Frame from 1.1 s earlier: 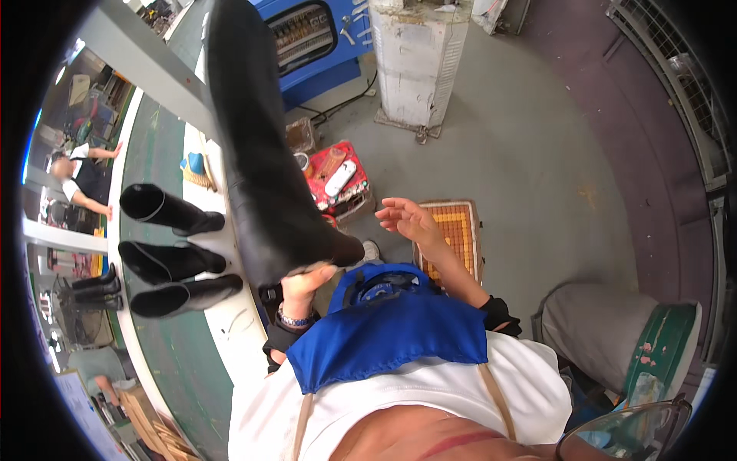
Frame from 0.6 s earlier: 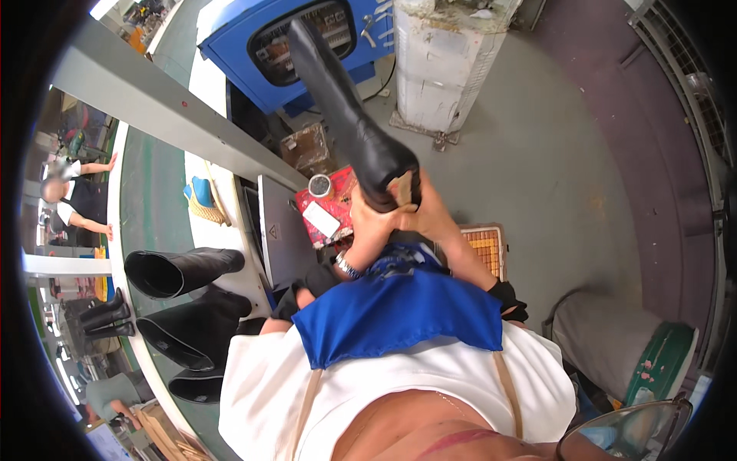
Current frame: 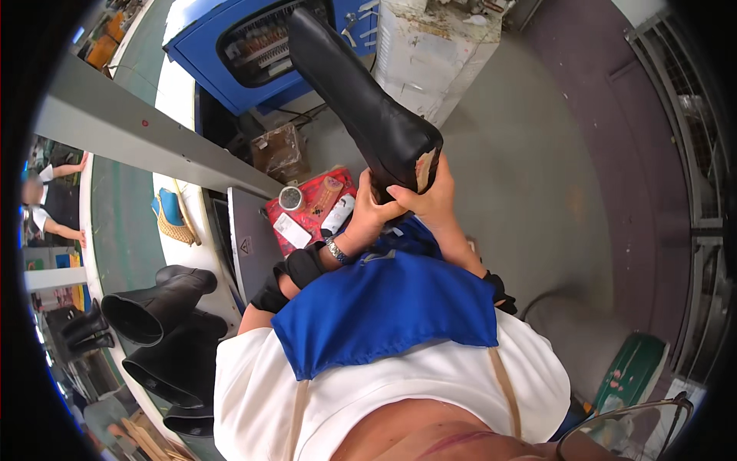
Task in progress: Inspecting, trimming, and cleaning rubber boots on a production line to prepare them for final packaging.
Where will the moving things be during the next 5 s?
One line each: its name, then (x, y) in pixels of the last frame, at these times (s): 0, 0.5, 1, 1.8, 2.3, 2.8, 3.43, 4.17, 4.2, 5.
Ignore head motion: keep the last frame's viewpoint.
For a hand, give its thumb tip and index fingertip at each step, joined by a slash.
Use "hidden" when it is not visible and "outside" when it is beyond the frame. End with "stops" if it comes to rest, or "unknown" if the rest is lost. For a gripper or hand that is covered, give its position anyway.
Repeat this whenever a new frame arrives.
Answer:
tall black boot: (368, 113) (419, 72) (435, 50) (433, 33) stops
left hand: (406, 201)/(387, 163) (445, 105)/(449, 100) (465, 72)/(463, 69) (467, 55)/(463, 51) stops
right hand: (392, 187)/(420, 149) (471, 109)/(470, 87) (484, 86)/(485, 57) (482, 70)/(485, 47) stops

